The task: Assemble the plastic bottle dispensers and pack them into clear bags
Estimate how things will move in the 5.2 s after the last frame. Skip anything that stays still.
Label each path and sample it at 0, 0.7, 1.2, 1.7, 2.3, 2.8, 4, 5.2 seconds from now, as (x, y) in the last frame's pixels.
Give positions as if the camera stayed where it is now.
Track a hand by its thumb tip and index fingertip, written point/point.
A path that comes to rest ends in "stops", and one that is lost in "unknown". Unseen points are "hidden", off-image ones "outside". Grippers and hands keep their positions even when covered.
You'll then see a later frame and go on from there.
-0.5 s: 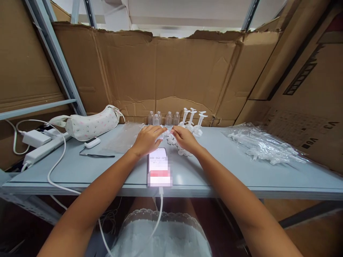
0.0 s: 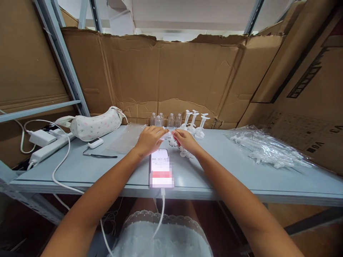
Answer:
clear ribbed dispenser bottle: (163, 136) (162, 140) (164, 140) (160, 134) (157, 130) (162, 128) (167, 126) (168, 133)
white pump plunger: (201, 127) (201, 127) (201, 127) (201, 127) (202, 125) (209, 114) (183, 123) (182, 126)
white nozzle tip: (172, 133) (178, 128) (177, 127) (168, 121) (151, 121) (146, 126) (149, 128) (154, 140)
left hand: (162, 140)/(169, 132) (165, 129)/(173, 140) (172, 131)/(173, 132) (160, 124)/(164, 128) (152, 125)/(154, 127) (156, 126)/(153, 126) (161, 127)/(157, 122) (169, 142)/(175, 132)
right hand: (171, 129)/(176, 138) (174, 130)/(171, 132) (176, 127)/(173, 129) (201, 129)/(205, 129) (199, 127)/(201, 128) (208, 112)/(208, 119) (181, 124)/(182, 128) (182, 120)/(188, 134)

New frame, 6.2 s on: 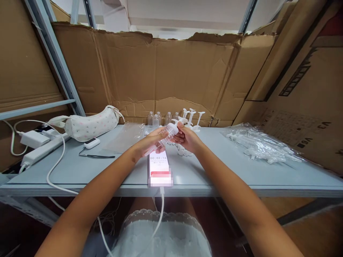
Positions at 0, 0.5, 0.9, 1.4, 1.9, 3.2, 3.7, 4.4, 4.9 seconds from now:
clear ribbed dispenser bottle: (164, 137) (168, 133) (168, 133) (165, 132) (149, 123) (168, 130) (166, 133) (171, 126) (175, 120)
white pump plunger: (177, 125) (179, 124) (179, 123) (174, 121) (151, 110) (182, 125) (180, 129) (185, 123) (190, 120)
white nozzle tip: (150, 150) hidden hidden hidden (144, 142) (152, 133) (152, 136) (156, 126) (157, 119)
clear plastic bag: (126, 137) (126, 137) (126, 137) (126, 137) (126, 137) (126, 137) (126, 140) (114, 130) (116, 154)
left hand: (169, 130)/(173, 130) (174, 139)/(174, 126) (172, 140)/(170, 127) (169, 130)/(168, 126) (150, 117)/(152, 120) (120, 155)/(125, 147) (120, 157)/(121, 154) (96, 123)/(98, 125) unknown
right hand: (180, 120)/(182, 133) (179, 119)/(182, 133) (185, 116)/(178, 126) (184, 116)/(177, 121) (174, 125)/(172, 128) (180, 118)/(182, 125) (177, 121)/(180, 127) (185, 117)/(186, 124) (193, 114)/(191, 119)

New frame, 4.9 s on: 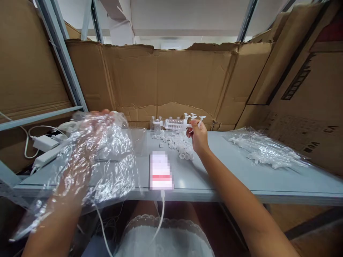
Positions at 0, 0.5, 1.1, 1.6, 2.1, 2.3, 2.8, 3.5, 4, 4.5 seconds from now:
clear ribbed dispenser bottle: (175, 125) (177, 128) (175, 138) (161, 161) (148, 176) (143, 177) (151, 158) (186, 140) (179, 146) (182, 141)
white pump plunger: (190, 125) (192, 125) (186, 130) (171, 144) (159, 155) (155, 155) (161, 136) (179, 121) (169, 132) (174, 127)
white nozzle tip: (159, 124) (158, 129) (161, 147) (148, 182) (134, 198) (128, 201) (139, 183) hidden hidden hidden
clear plastic bag: (119, 156) (120, 173) (126, 184) (130, 183) (135, 179) (135, 173) (146, 149) (181, 135) (172, 145) (175, 139)
right hand: (193, 119)/(192, 124) (196, 118)/(192, 123) (185, 122)/(186, 130) (171, 139)/(170, 141) (170, 138)/(164, 148) (170, 139)/(165, 149) (173, 144)/(160, 134) (191, 130)/(177, 136) (176, 139)/(172, 142) (183, 135)/(178, 138)

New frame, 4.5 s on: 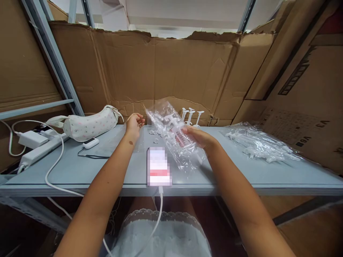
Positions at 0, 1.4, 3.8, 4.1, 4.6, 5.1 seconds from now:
clear ribbed dispenser bottle: (180, 136) (187, 128) (177, 138) (180, 131) (188, 126) (181, 130)
white pump plunger: (172, 121) (185, 113) (170, 125) (177, 116) (185, 109) (178, 116)
clear plastic bag: (174, 134) (182, 126) (171, 137) (175, 127) (181, 121) (175, 126)
left hand: (141, 119)/(140, 117) (160, 136)/(162, 136) (143, 113)/(144, 113) (156, 126)/(156, 123) unknown
right hand: (181, 129)/(177, 133) (187, 119)/(184, 121) (175, 130)/(176, 135) (183, 122)/(177, 127) (188, 116)/(180, 120) (179, 121)/(180, 125)

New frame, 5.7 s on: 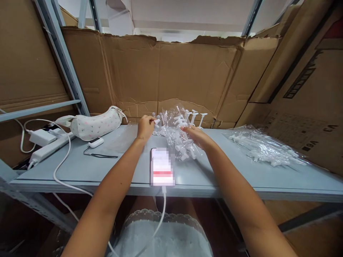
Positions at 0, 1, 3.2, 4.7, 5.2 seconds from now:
clear ribbed dispenser bottle: (181, 136) (178, 141) (195, 123) (188, 127) (185, 130)
white pump plunger: (178, 122) (170, 130) (201, 109) (189, 112) (185, 115)
clear plastic bag: (177, 134) (175, 140) (194, 118) (184, 120) (181, 124)
left hand: (152, 122)/(157, 121) (155, 121)/(158, 121) (176, 147)/(177, 146) (162, 142)/(165, 139) (160, 140)/(164, 138)
right hand: (180, 127)/(183, 132) (174, 135)/(175, 139) (198, 114)/(195, 115) (188, 120)/(186, 121) (183, 124)/(184, 127)

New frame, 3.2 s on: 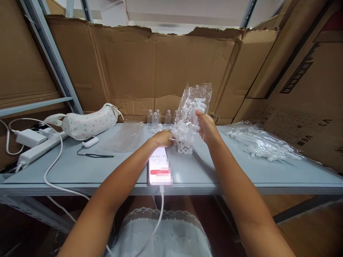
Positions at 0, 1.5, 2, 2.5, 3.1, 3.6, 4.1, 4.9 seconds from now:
clear ribbed dispenser bottle: (192, 120) (186, 124) (182, 127) (181, 131) (178, 139) (178, 139) (180, 132) (177, 139)
white pump plunger: (199, 106) (187, 108) (182, 112) (177, 117) (169, 128) (169, 127) (176, 117) (168, 126)
clear plastic bag: (191, 114) (182, 117) (179, 121) (176, 130) (173, 138) (172, 137) (175, 129) (171, 138)
left hand: (174, 144)/(175, 144) (159, 140)/(162, 137) (157, 138)/(161, 136) (154, 138)/(160, 136) (147, 113)/(147, 111) (149, 114)/(150, 111) (156, 134)/(158, 132) (148, 116)/(150, 113)
right hand: (196, 110)/(193, 112) (185, 117)/(184, 118) (180, 121)/(181, 124) (180, 122)/(181, 128) (173, 132)/(175, 137) (173, 133)/(174, 137) (178, 122)/(179, 127) (173, 132)/(174, 137)

